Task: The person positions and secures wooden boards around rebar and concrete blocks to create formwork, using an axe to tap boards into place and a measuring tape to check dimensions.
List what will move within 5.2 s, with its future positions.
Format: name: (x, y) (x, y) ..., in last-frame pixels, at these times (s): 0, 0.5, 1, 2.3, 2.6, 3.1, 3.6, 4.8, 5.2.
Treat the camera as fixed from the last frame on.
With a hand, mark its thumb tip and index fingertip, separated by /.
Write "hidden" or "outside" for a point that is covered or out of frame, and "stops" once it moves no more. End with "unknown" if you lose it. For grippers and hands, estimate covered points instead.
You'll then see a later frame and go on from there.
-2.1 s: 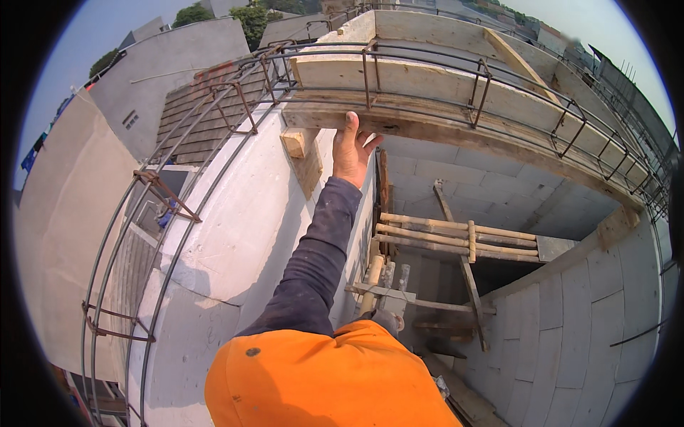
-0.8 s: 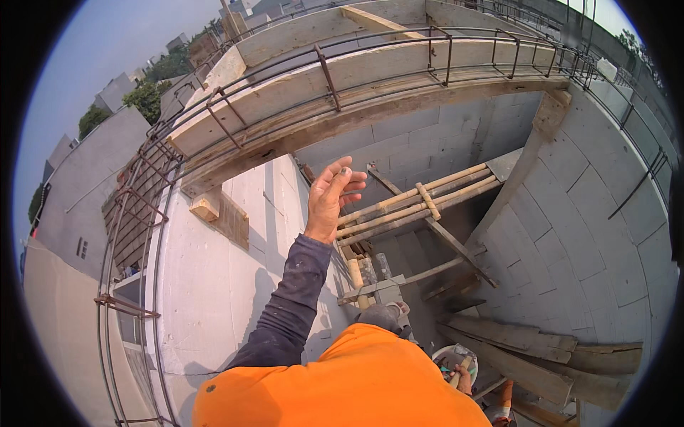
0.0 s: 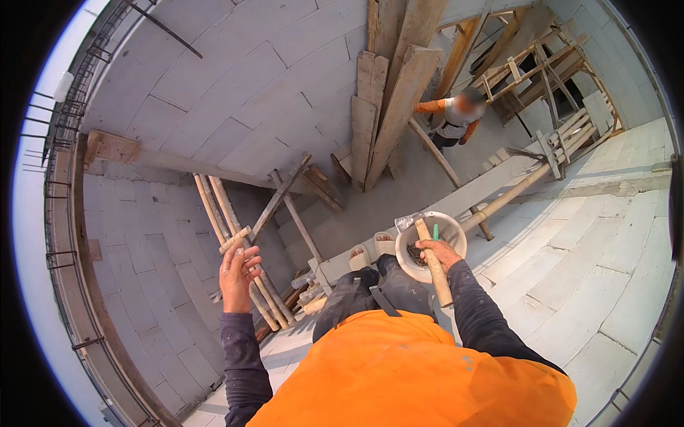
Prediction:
white plastic bucket with green handle: (431, 246) (370, 252) (333, 262) (397, 226) (417, 223) (433, 220) stops
small axe with wooden handle: (431, 256) (371, 287) (332, 279) (370, 233) (344, 244) (354, 253) (387, 226) (456, 209) (455, 211)
left hand: (246, 253)/(248, 244) (368, 260)/(379, 266) (102, 294)/(93, 285) (357, 208)/(361, 217) (340, 216)/(340, 225) (351, 243)/(350, 251) (375, 211)/(379, 219) (359, 268)/(354, 257) (357, 263)/(353, 252)
right hand: (417, 244)/(419, 245) (370, 277)/(370, 272) (335, 267)/(336, 264) (391, 228)/(393, 236) (414, 225)/(413, 232) (431, 222)/(437, 224) (422, 219)/(428, 224) (456, 231)/(462, 226) (456, 230)/(460, 229)

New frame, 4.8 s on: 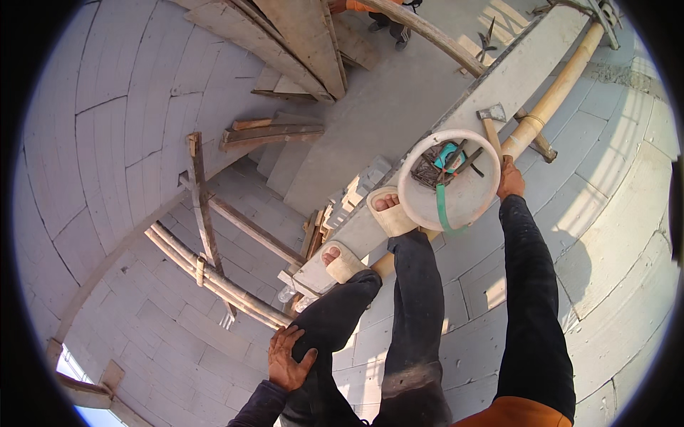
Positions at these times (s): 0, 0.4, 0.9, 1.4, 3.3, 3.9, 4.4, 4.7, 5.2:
pink and teal tape measure with yellow blade: (449, 157) (449, 157) (449, 157) (453, 154) (512, 192) (502, 299) hidden hidden hidden
left hand: (317, 355)/(303, 332) (309, 348)/(297, 327) (307, 346)/(295, 324) (315, 351)/(304, 330) (323, 356)/(314, 337) (326, 371)/(313, 340) unknown
right hand: (496, 169)/(504, 157) (495, 166)/(501, 160) (507, 163)/(513, 157) (431, 171)/(436, 166) (504, 205)/(518, 185) (503, 330)/(518, 293) unknown

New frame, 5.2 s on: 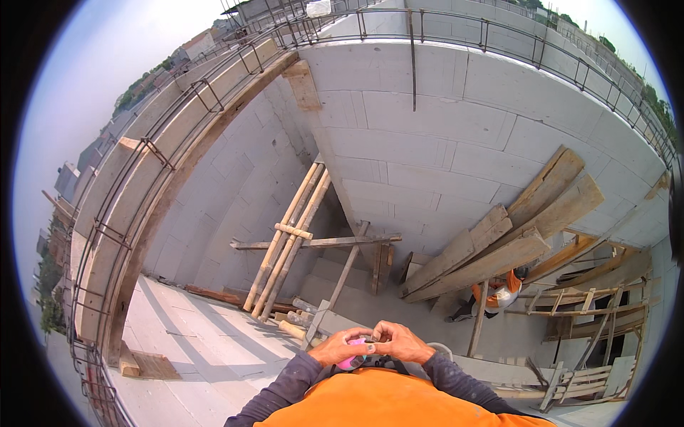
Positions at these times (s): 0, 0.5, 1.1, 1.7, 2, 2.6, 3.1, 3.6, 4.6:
pink and teal tape measure with yellow blade: (353, 354) (250, 362) (218, 355) (202, 406) (214, 380) (247, 323) (266, 319) (267, 329) (272, 356)
left hand: (373, 346)/(373, 335) (270, 348)/(270, 352) (224, 342)/(225, 343) (205, 401)/(201, 397) (198, 370)/(202, 371) (247, 308)/(248, 311) (275, 303)/(274, 308) (281, 320)/(280, 323) (279, 352)/(279, 357)
right hand: (370, 345)/(379, 341) (425, 224)/(428, 220) (304, 245)/(303, 254) (301, 128)/(295, 138) (304, 189)/(300, 203) (410, 267)/(402, 274) (439, 307)/(432, 311) (451, 319)/(442, 324) (438, 334)/(432, 338)

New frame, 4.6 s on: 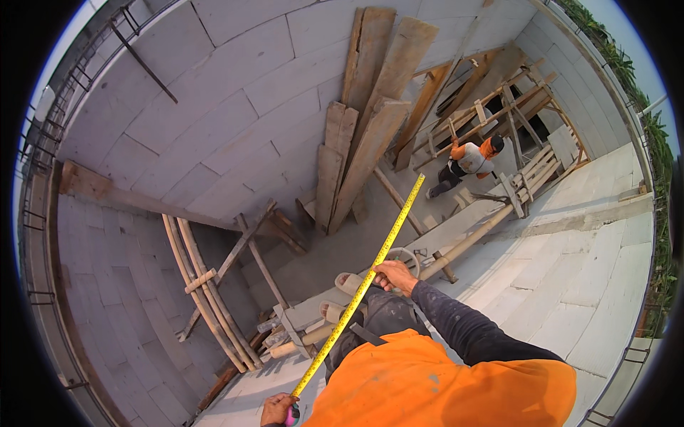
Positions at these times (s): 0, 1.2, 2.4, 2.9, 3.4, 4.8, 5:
pink and teal tape measure with yellow blade: (291, 413) (311, 424) outside outside (370, 421) (409, 405) outside
left hand: (291, 399)/(296, 401) (311, 409)/(315, 412) (332, 416)/(337, 418) (346, 414)/(351, 414) (353, 412)/(358, 410) (387, 411)/(390, 406) outside/(374, 426)
right hand: (376, 266)/(374, 273) (442, 150)/(456, 139) (450, 106)/(450, 111) (381, 159)/(385, 162) (270, 213)/(273, 221) (177, 211)/(182, 212) (135, 212)/(139, 217)

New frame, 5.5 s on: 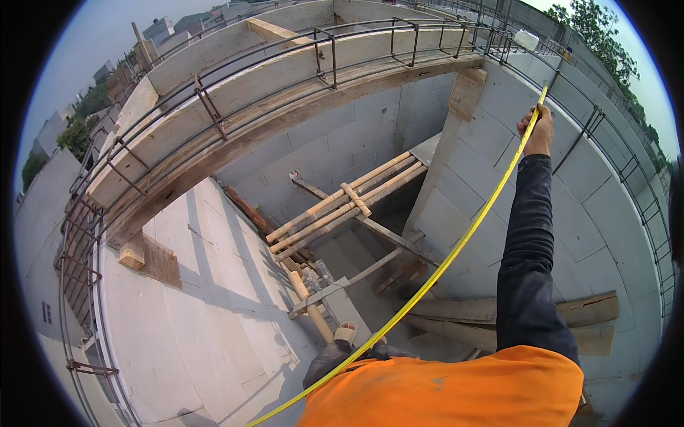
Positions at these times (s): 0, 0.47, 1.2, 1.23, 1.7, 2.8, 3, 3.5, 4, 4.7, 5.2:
pink and teal tape measure with yellow blade: hidden hidden outside outside (126, 361) (100, 284) (109, 281) (73, 342) hidden hidden (91, 360)
left hand: (199, 411)/(201, 411) (167, 425)/(171, 424) unknown
right hand: (540, 104)/(533, 109) (483, 77)/(478, 82) (478, 72)/(475, 77) (479, 69)/(476, 74) (472, 56)/(467, 60) (468, 72)/(464, 76) (452, 66)/(449, 73) (462, 68)/(458, 75) (464, 75)/(459, 78) (471, 66)/(468, 69) (463, 68)/(459, 71)

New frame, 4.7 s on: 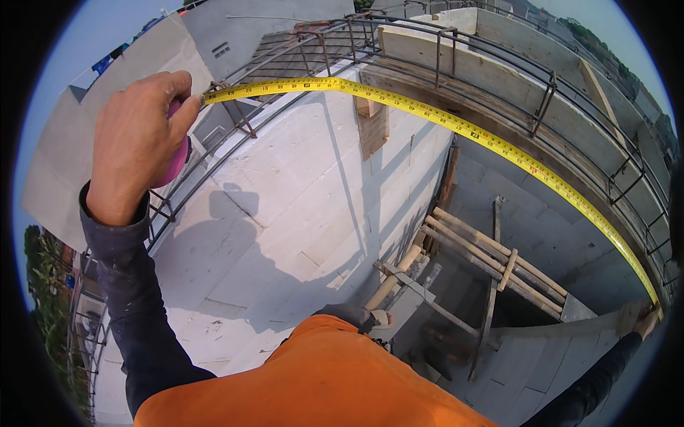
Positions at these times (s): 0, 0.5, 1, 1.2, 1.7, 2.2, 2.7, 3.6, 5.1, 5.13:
pink and teal tape measure with yellow blade: (171, 149) (239, 105) (373, 110) (362, 115) (263, 105) (271, 107) (275, 97) (275, 103) (282, 83) (281, 85)
left hand: (189, 97)/(175, 100) (265, 58)/(260, 58) (255, 57)/(260, 47) (250, 61)/(256, 51) (282, 60)/(282, 55) (286, 58)/(284, 56) (301, 50)/(298, 48) (296, 57)/(293, 56) (310, 22)/(312, 31) (307, 23)/(307, 33)
right hand: (658, 302)/(655, 301) (655, 296)/(652, 294) (652, 297)/(647, 296) (653, 288)/(647, 288) (658, 292)/(652, 293) (659, 295)/(655, 294) (652, 293)/(647, 295) (658, 292)/(650, 298) stops

